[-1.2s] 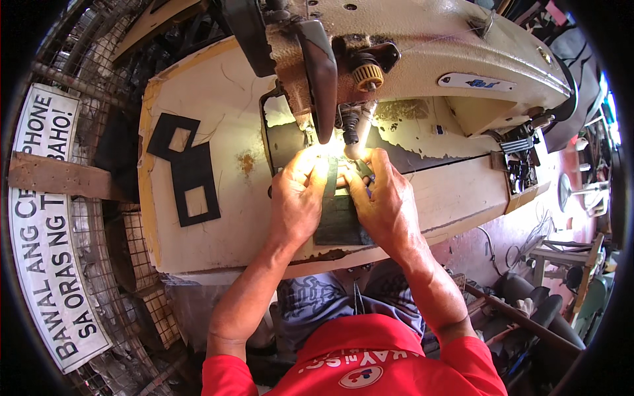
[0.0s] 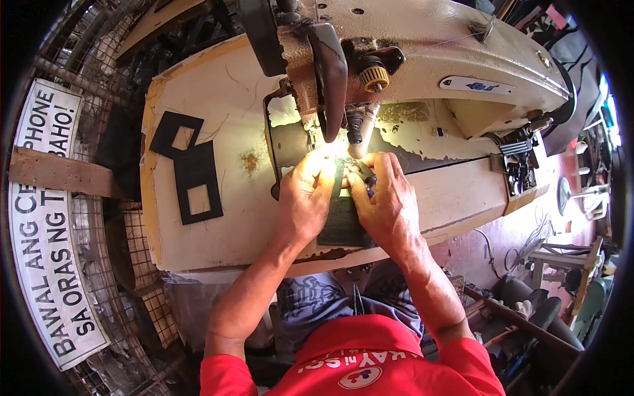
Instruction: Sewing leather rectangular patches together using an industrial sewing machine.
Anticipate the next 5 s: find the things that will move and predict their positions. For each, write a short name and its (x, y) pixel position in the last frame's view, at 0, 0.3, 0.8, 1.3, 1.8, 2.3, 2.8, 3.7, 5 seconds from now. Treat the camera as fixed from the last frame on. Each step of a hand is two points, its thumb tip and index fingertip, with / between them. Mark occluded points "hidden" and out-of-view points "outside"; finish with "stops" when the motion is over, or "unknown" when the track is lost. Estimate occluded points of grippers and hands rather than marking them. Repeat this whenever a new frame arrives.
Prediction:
black leather patch with rectangular window: (344, 204) (344, 203) (346, 203) (347, 201) (348, 201) (348, 200) (350, 203) (350, 204) (184, 209)
small dark thread snips: (366, 175) (365, 173) (373, 169) (374, 170) (374, 169) (394, 174) hidden hidden (426, 220)
left hand: (333, 165)/(336, 150) (331, 165)/(336, 151) (335, 166)/(341, 151) (336, 163)/(343, 150) (338, 168)/(343, 153) (336, 165)/(344, 151) (342, 167)/(345, 155) (345, 175)/(350, 161) (162, 233)/(155, 211)
right hand: (353, 180)/(366, 167) (353, 178)/(367, 164) (363, 158)/(372, 150) (364, 178)/(376, 162) (362, 170)/(371, 158) (376, 169)/(386, 158) (357, 180)/(366, 170) (357, 172)/(362, 163) (400, 222)/(405, 212)

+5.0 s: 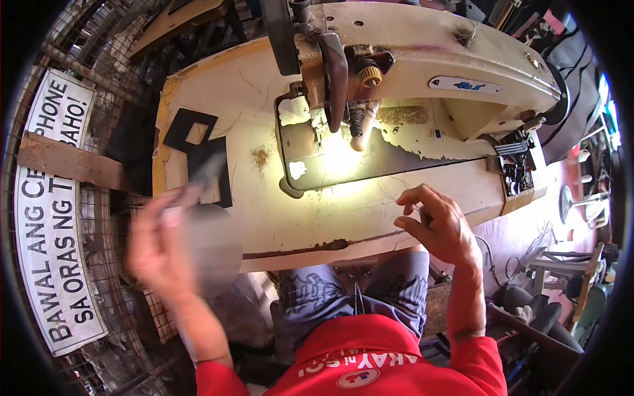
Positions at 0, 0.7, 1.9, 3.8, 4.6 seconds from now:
black leather patch with rectangular window: (198, 193) (331, 205) (333, 190) (334, 198) (331, 197)
small dark thread snips: (424, 215) (390, 175) hidden hidden hidden
left hand: (175, 214)/(170, 193) (333, 178)/(326, 155) (329, 158)/(336, 151) (336, 161)/(338, 154) (329, 158)/(336, 148)
right hand: (399, 216)/(403, 207) (367, 183)/(362, 183) (362, 176)/(367, 151) (349, 292)/(343, 284) (341, 248)/(341, 240)

